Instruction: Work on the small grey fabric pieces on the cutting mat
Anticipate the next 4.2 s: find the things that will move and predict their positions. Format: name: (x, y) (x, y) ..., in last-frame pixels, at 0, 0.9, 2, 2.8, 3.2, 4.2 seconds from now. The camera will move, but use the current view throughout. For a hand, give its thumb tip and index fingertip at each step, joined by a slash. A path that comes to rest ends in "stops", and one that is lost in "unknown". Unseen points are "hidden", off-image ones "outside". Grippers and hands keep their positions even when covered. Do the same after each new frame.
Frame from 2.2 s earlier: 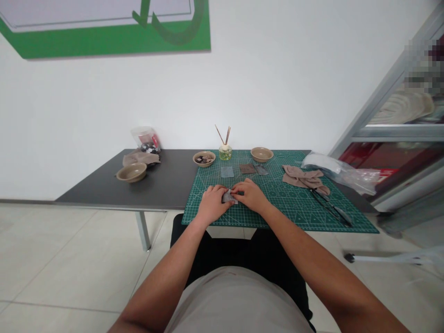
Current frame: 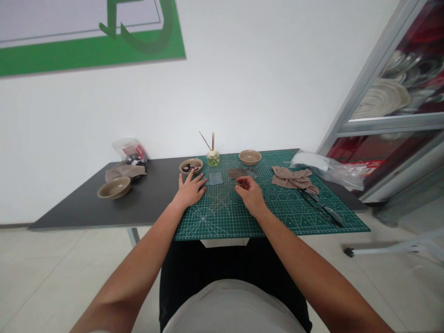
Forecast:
small dark stone: (242, 184) (241, 184) (215, 191) (214, 189) stops
pair of wooden reed sticks: (213, 142) (213, 142) (213, 143) (214, 139) (224, 131) (239, 178)
left hand: (205, 187)/(208, 180) (211, 185)/(214, 177) (222, 190)/(219, 189) (222, 190)/(218, 188) (219, 188)/(216, 187) (216, 186)/(214, 182)
right hand: (236, 186)/(237, 181) (234, 187)/(235, 183) (206, 135)/(212, 130) (210, 136)/(212, 140) (222, 122)/(223, 128) (249, 172)/(249, 174)

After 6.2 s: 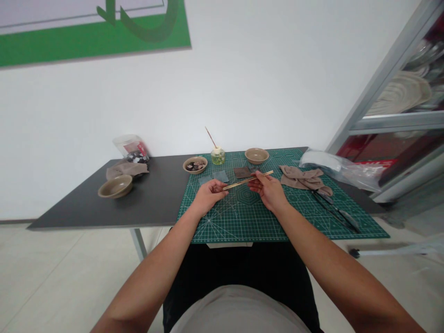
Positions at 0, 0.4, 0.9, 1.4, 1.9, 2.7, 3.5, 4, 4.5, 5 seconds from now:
pair of wooden reed sticks: (246, 180) (248, 181) (256, 165) (236, 132) (229, 133) (219, 130) (218, 129) (217, 131) (215, 136) (222, 128)
right hand: (255, 171)/(253, 176) (256, 171)/(255, 177) (264, 156)/(262, 162) (238, 124)/(238, 129) (229, 127)/(230, 131) (217, 123)/(219, 130) (215, 122)/(217, 129) (213, 127)/(216, 133) (212, 131)/(214, 134) (220, 122)/(221, 125)

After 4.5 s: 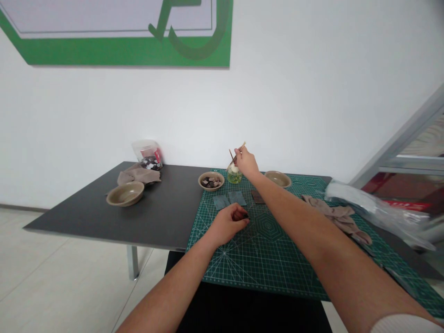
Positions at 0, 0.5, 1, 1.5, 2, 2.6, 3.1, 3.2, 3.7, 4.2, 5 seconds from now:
pair of wooden reed sticks: (238, 154) (247, 148) (245, 150) (246, 150) (250, 144) (246, 147) (244, 148) (242, 150) (243, 155) stops
right hand: (235, 149)/(236, 151) (247, 142)/(246, 144) (238, 149)/(239, 151) (235, 149)/(236, 156) (242, 141)/(240, 148) (235, 152)/(237, 154) (235, 158)/(237, 161) (236, 161)/(237, 163) (238, 162)/(236, 163) (245, 176)/(249, 171) (247, 219)/(250, 216)

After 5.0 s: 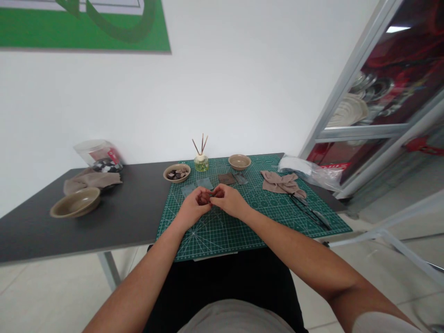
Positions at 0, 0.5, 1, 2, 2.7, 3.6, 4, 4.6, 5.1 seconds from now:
small dark stone: (209, 196) (241, 163) (237, 161) (238, 164) stops
small dark pebble: hidden hidden hidden (173, 174) (190, 188) (200, 194) stops
left hand: (213, 206)/(211, 196) (212, 204)/(211, 196) (211, 203)/(210, 197) (209, 202)/(210, 191) (193, 189)/(194, 187) (203, 195)/(204, 193) stops
right hand: (211, 200)/(213, 197) (239, 165)/(240, 162) (235, 164)/(237, 163) (169, 177)/(169, 177) (190, 186)/(189, 184) (233, 187)/(236, 180) (236, 185)/(239, 180) (248, 176)/(248, 176) (246, 180)/(246, 176)

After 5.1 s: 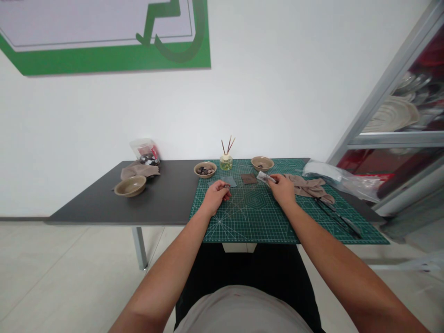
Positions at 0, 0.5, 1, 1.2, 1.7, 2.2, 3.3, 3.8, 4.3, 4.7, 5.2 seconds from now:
worn grey sheet: (264, 177) (266, 179) (259, 172) (251, 172) (265, 179) (247, 188) (235, 189) stops
right hand: (269, 180)/(269, 177) (266, 181)/(268, 177) (258, 176)/(258, 174) (251, 174)/(251, 173) (266, 183)/(265, 183) (248, 191)/(244, 189) (239, 196)/(231, 188) stops

